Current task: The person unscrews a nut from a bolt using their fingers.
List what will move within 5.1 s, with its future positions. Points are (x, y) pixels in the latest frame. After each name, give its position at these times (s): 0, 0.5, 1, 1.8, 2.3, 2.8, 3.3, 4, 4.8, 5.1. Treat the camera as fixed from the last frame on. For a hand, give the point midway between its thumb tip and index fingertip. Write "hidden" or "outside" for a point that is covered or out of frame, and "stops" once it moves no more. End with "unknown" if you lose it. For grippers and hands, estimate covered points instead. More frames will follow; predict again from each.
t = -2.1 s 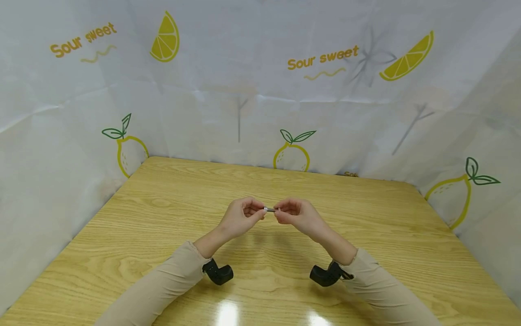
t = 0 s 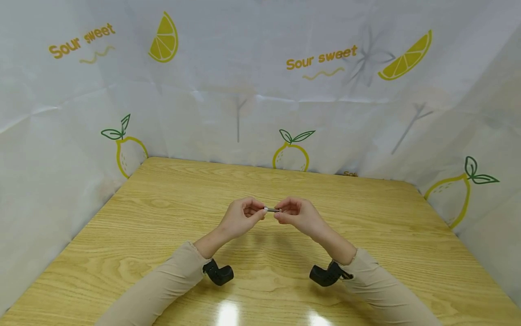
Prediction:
silver metal bolt: (271, 210) (271, 210) (271, 210) (272, 210) (272, 210) (271, 210) (271, 210) (270, 211) (263, 210) (260, 211)
small silver hex nut: (280, 210) (277, 210) hidden hidden (281, 211) (279, 210) (278, 210) (281, 212) (293, 215) (297, 218)
left hand: (272, 212) (272, 212) (272, 212) (273, 212) (272, 212) (272, 212) (272, 212) (271, 212) (263, 212) (261, 212)
right hand: (281, 213) (281, 212) (282, 210) (282, 211) (281, 211) (282, 212) (283, 213) (286, 214) (298, 217) (301, 219)

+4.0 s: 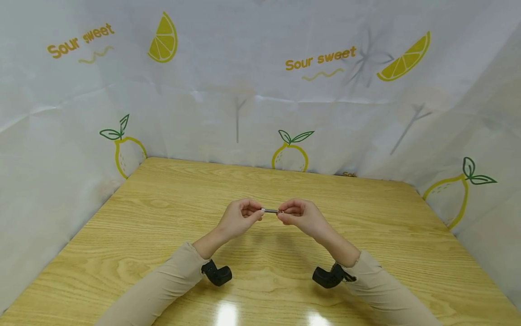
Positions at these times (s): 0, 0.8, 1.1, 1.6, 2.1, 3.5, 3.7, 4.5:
silver metal bolt: (269, 211) (262, 210) (259, 211) (257, 212) (255, 213) (251, 223) stops
small silver hex nut: (280, 212) (292, 215) (296, 218) (297, 221) (298, 225) (291, 224) stops
left hand: (270, 213) (262, 212) (260, 212) (257, 213) (256, 215) (253, 222) (252, 223) (251, 227)
right hand: (285, 214) (297, 218) (300, 219) (302, 223) (303, 227) stops

